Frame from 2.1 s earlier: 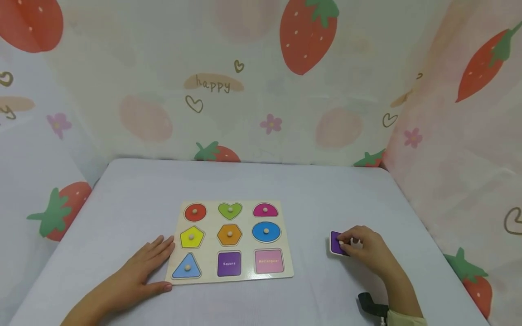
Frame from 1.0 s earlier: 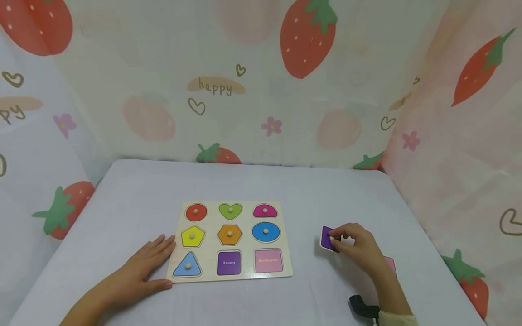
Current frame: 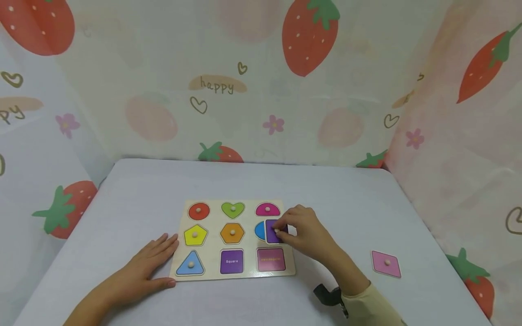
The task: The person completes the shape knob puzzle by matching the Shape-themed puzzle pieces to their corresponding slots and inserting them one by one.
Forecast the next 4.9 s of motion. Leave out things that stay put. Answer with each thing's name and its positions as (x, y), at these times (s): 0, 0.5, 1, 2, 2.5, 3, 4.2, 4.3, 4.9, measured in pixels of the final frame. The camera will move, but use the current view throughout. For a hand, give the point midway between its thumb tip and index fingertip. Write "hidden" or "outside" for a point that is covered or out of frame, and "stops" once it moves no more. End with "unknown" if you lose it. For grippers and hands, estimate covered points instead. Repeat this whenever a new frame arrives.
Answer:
purple square puzzle piece: (276, 231) (246, 239) (235, 252) (231, 261) stops
right hand: (272, 228) (243, 234) (232, 246) (228, 254) (228, 254) (240, 246) (323, 234) (331, 237) (364, 244)

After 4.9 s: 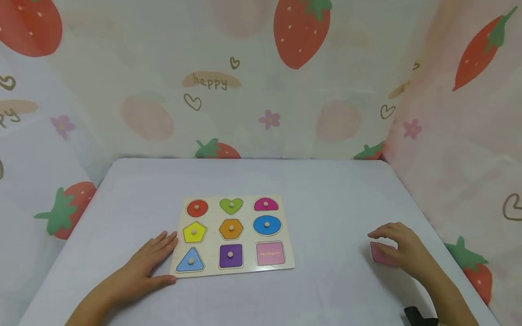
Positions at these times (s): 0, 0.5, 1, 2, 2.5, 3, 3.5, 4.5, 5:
pink rectangle puzzle piece: (384, 254) (385, 252) (386, 254) (379, 248) (358, 237) (330, 228) (303, 226) (275, 239) (270, 251)
right hand: (362, 236) (370, 242) (368, 246) (365, 242) (347, 232) (323, 224) (297, 223) (271, 236) (266, 245)

